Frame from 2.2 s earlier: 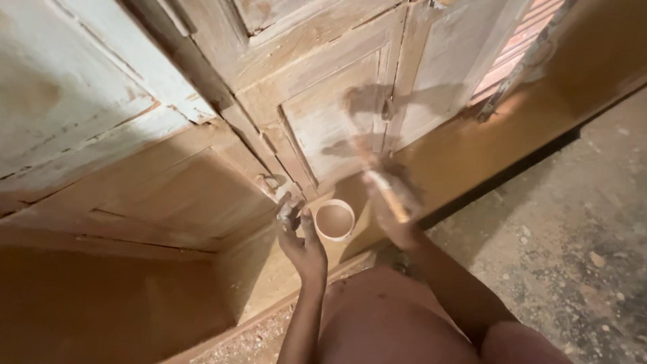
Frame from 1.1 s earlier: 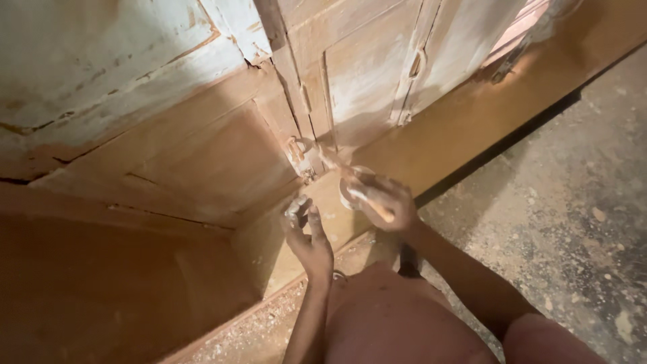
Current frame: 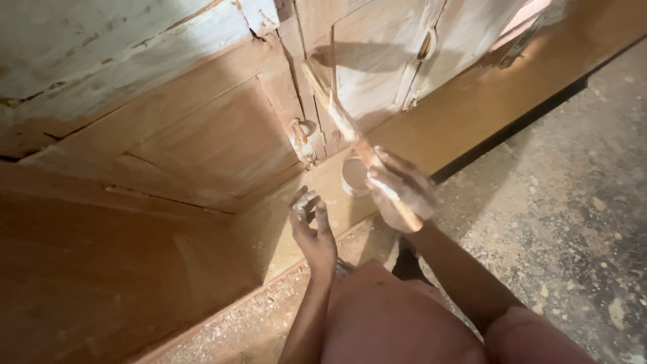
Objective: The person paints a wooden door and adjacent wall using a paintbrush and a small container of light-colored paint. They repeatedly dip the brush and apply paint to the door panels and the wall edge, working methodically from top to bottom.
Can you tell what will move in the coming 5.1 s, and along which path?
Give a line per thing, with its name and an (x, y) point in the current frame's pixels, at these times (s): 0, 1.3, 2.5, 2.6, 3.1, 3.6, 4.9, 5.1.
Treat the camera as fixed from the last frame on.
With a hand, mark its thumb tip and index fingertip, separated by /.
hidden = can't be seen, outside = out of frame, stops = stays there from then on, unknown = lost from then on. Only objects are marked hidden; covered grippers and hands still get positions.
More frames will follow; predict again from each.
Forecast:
wide paintbrush with wooden handle: (362, 149) (354, 176) (452, 121) (463, 118) (499, 76) outside outside outside
left hand: (319, 203)/(315, 195) (331, 210)/(325, 202) (324, 207)/(319, 204) (328, 206)/(323, 203) (341, 183)/(337, 176) (436, 1)/outside outside outside
right hand: (366, 175)/(371, 167) (366, 187)/(361, 173) (482, 122)/(477, 118) (494, 117)/(488, 114) (537, 84)/(527, 78) outside outside outside

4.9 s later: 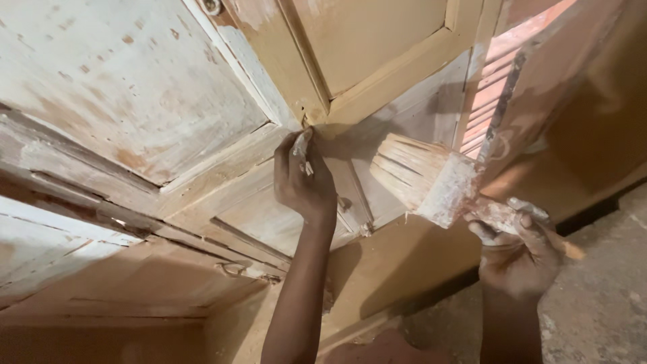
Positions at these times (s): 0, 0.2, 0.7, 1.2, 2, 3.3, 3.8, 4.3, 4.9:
wide paintbrush with wooden handle: (471, 200) (460, 190) (445, 168) (416, 143) (439, 121) (385, 181) (403, 149) (460, 134) (408, 158)
tan wooden shutter panel: (359, 51) (365, 50) (329, 57) stops
left hand: (307, 139)/(306, 130) (308, 138)/(304, 128) (289, 178)/(284, 167) (299, 189)/(291, 175) (306, 193)/(294, 176) (306, 198)/(290, 178) (308, 200)/(291, 179) (319, 193)/(299, 171) (295, 199)/(277, 183)
right hand: (528, 220)/(517, 211) (516, 220)/(509, 210) (448, 194)/(458, 182) (436, 163)/(442, 149) (442, 133)/(450, 118) (390, 191)/(395, 180) (388, 170)/(393, 158) (446, 147)/(458, 131) (419, 178)/(427, 165)

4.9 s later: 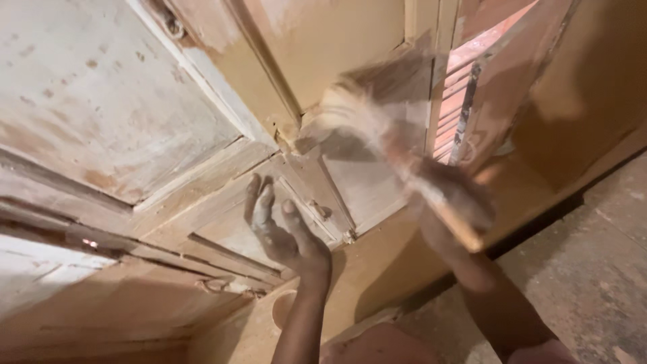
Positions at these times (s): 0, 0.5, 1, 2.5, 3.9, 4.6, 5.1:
wide paintbrush with wooden handle: (399, 159) (352, 198) (405, 164) (376, 160) (360, 122) (341, 150) (357, 201)
left hand: (287, 202)/(269, 186) (294, 194)/(271, 174) (306, 194)/(285, 172) (286, 198)/(263, 178) (287, 213)/(268, 193) (284, 209)/(266, 188) (285, 206)/(266, 186)
right hand: (410, 177)/(418, 164) (377, 215)/(379, 204) (383, 198)/(385, 187) (361, 188)/(358, 179) (400, 180)/(391, 143) (368, 181)/(363, 160) (369, 223)/(365, 212)

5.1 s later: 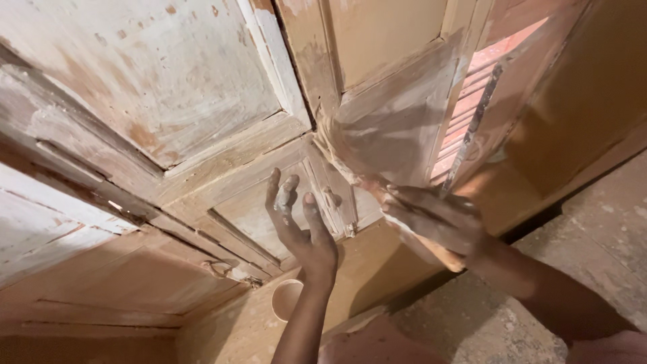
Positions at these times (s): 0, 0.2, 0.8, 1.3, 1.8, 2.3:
wide paintbrush with wooden handle: (380, 192) (385, 156) (391, 185) (401, 175) (392, 274) (340, 318)
left hand: (307, 196)/(289, 176) (318, 187)/(302, 165) (313, 175)/(294, 156) (315, 220)/(296, 206) (294, 351)/(293, 345) (304, 319)/(302, 334)
right hand: (391, 214)/(389, 203) (405, 178)/(405, 166) (403, 197)/(400, 194) (418, 201)/(415, 199) (414, 268)/(408, 264) (351, 315)/(353, 306)

